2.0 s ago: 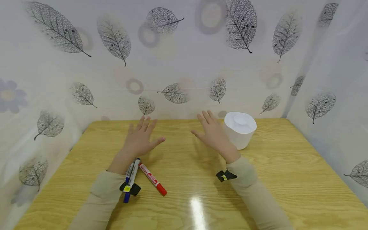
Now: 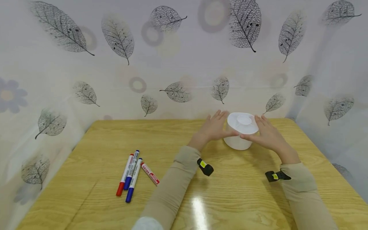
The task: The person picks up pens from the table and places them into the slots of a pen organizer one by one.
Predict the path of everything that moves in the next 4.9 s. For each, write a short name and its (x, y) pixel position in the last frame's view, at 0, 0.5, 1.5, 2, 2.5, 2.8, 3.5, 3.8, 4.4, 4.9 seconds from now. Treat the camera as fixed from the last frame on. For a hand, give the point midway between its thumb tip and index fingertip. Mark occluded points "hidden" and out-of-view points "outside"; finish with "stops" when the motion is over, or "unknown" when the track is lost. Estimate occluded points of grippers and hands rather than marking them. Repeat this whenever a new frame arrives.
white round pen organizer: (240, 130) (242, 130) (236, 132) (229, 135) (221, 137) (216, 139) (206, 140) (205, 140) stops
right hand: (249, 126) (249, 127) (241, 129) (234, 131) (225, 133) (221, 135) (211, 137) stops

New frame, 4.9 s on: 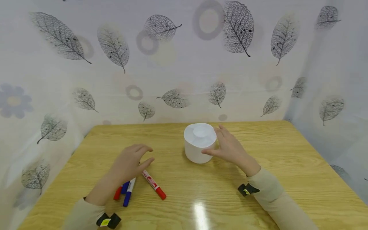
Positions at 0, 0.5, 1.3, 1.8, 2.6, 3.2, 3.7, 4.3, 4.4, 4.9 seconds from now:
red-capped marker: (118, 193) (118, 193) (118, 179) (114, 176) (128, 153) (149, 134) (167, 120) (181, 125) (182, 127) (190, 139)
left hand: (152, 156) (130, 162) (123, 170) (122, 167) (133, 146) (150, 128) (164, 116) (178, 121) (179, 121) (174, 121)

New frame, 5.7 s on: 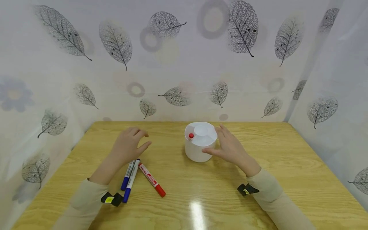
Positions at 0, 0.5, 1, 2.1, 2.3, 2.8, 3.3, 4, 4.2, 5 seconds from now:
blue-capped marker: (128, 174) (128, 174) (129, 170) (129, 165) (132, 163) (142, 150) (156, 135) (178, 114) (183, 111) (192, 123)
left hand: (149, 140) (136, 153) (132, 160) (136, 156) (137, 153) (145, 141) (159, 127) (177, 108) (180, 105) (186, 114)

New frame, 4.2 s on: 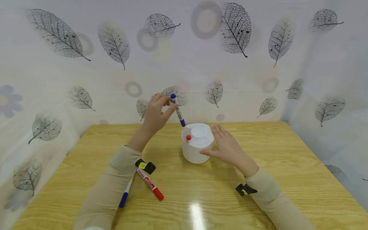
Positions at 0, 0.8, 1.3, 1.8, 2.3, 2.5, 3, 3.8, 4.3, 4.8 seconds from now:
blue-capped marker: (178, 110) (188, 122) stops
blue-capped marker: (128, 187) (128, 187) (128, 187) (128, 187) (128, 187) (127, 183) (125, 185) (124, 185) (130, 174) (143, 161)
left hand: (175, 105) (181, 113) (173, 126) (153, 150) (135, 166) (133, 168) (129, 173) (131, 172) (137, 162) (146, 150)

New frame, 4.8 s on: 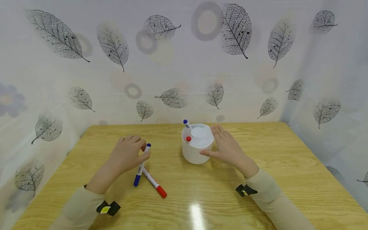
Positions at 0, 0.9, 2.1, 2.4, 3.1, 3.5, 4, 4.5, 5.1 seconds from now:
blue-capped marker: (142, 165) (166, 146) (200, 122) (202, 124) (211, 137) stops
left hand: (145, 153) (167, 134) (197, 116) (199, 118) (189, 123) (174, 132) (157, 149) (142, 162) (140, 171)

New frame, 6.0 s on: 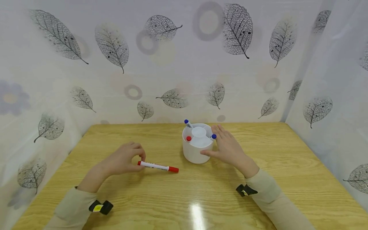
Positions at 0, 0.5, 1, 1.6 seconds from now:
red-capped marker: (158, 167) (160, 161) (175, 153) (189, 141)
left hand: (143, 166) (153, 157) (164, 148) (177, 136)

